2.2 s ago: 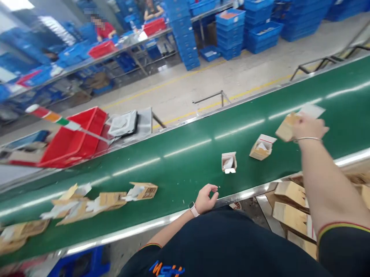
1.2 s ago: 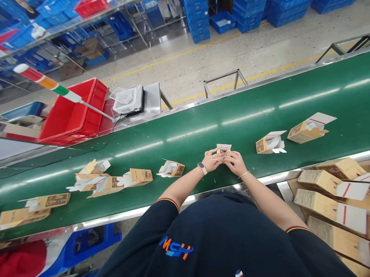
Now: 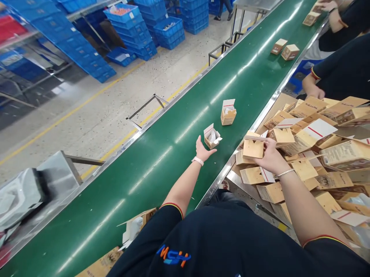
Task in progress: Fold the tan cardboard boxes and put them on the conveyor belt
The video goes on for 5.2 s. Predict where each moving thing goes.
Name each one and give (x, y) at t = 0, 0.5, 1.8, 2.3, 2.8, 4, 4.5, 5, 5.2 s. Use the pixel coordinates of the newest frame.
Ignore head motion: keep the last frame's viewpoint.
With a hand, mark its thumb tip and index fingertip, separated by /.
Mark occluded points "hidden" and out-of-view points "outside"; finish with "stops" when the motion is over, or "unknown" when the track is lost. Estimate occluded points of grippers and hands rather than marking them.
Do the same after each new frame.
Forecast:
tan cardboard box: (228, 113) (228, 113) (228, 113) (228, 113) (228, 113) (228, 113) (257, 80) (248, 73) (228, 56)
tan cardboard box: (253, 146) (248, 136) outside (338, 193) hidden hidden hidden hidden hidden
tan cardboard box: (212, 137) (205, 151) (203, 155) (207, 157) (210, 158) (218, 143) (233, 110) stops
left hand: (215, 151)/(202, 137) (208, 160)/(201, 148) (204, 163)/(197, 153) (206, 165)/(200, 153) (210, 168)/(211, 159) (219, 141)/(214, 140) (226, 178)/(221, 166) (233, 174)/(227, 164) (235, 168)/(229, 157)
right hand: (249, 157)/(260, 140) (242, 145)/(253, 126) (339, 193)/outside unknown

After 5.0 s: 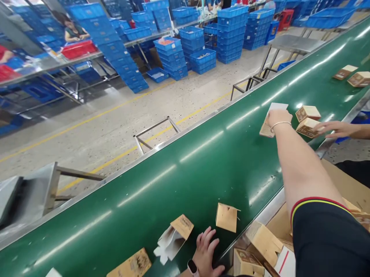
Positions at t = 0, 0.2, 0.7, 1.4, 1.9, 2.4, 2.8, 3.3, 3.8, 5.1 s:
tan cardboard box: (269, 123) (240, 111) hidden outside outside outside stops
tan cardboard box: (175, 238) (175, 238) (175, 238) (175, 238) (175, 238) (207, 206) hidden outside outside hidden
tan cardboard box: hidden hidden outside outside outside outside outside outside outside (179, 252)
left hand: (222, 266)/(217, 241) (227, 253)/(223, 228) outside/(200, 275) (188, 248)/(191, 228) (200, 220)/(193, 213) (197, 225)/(198, 226) outside/(169, 251) (189, 255)/(193, 242) (201, 245)/(201, 238) (210, 226)/(208, 226)
right hand: (270, 119)/(267, 119) (253, 104)/(250, 102) outside (188, 252)/(193, 232) (204, 219)/(212, 210) (221, 184)/(223, 182) (195, 271)/(187, 266) (194, 260)/(196, 236) (202, 243)/(203, 239) (219, 179)/(221, 175)

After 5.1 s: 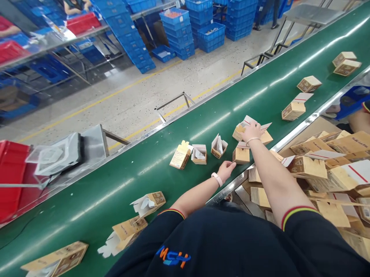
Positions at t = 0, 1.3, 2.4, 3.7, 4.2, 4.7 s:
tan cardboard box: (243, 129) (212, 167) (227, 155) (260, 123) stops
tan cardboard box: (219, 146) (219, 146) (219, 146) (219, 146) (239, 86) (203, 136)
left hand: (235, 163)/(232, 165) (212, 174)/(213, 168) (226, 157)/(221, 156) (222, 189)/(218, 188) (176, 157)/(178, 155) (208, 139)/(205, 123)
right hand: (243, 130)/(244, 128) (216, 175)/(214, 174) (227, 154)/(231, 153) (270, 113)/(270, 113) (254, 67)/(251, 67) unknown

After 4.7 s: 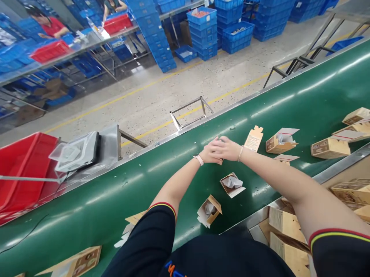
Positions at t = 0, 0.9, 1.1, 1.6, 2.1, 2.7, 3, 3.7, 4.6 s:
tan cardboard box: (216, 155) (232, 146) (235, 145) (243, 143) (249, 139) (263, 131) stops
tan cardboard box: (281, 141) (281, 141) (281, 141) (312, 128) (325, 98) (218, 146) (226, 147) (236, 142) (246, 141)
left hand: (222, 160)/(220, 140) (232, 154)/(229, 154) (230, 144)/(226, 142) (238, 142)/(235, 141) unknown

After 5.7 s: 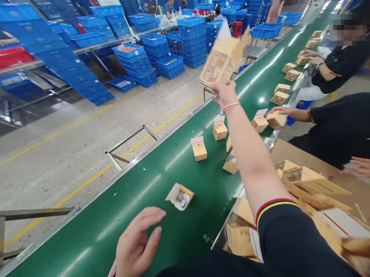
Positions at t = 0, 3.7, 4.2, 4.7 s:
tan cardboard box: (232, 162) hidden hidden (182, 182)
left hand: (157, 225)/(164, 218) (138, 227)/(137, 224) outside/(110, 263) (152, 222)/(132, 211)

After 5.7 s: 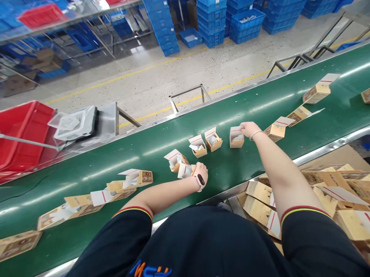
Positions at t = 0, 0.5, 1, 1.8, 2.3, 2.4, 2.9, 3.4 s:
tan cardboard box: (213, 140) (213, 140) (213, 140) (213, 140) (229, 129) (231, 127) (236, 127) (250, 138)
tan cardboard box: (187, 171) (196, 168) stops
tan cardboard box: (236, 137) (234, 131) (246, 133) (253, 131) (260, 127) (262, 124) (268, 123) (275, 122)
left hand: (205, 180)/(207, 175) (243, 165)/(240, 149) (243, 140)/(244, 133) (250, 133)/(247, 127) (250, 135)/(240, 131) (248, 138)/(238, 134) (247, 130)/(230, 120) (253, 140)/(251, 131)
right hand: (240, 131)/(238, 132) (243, 136)/(239, 128) (250, 142)/(248, 134) (255, 133)/(259, 132) (252, 133)/(266, 124) (253, 131)/(268, 123) (260, 130)/(263, 127) (256, 143)/(254, 133)

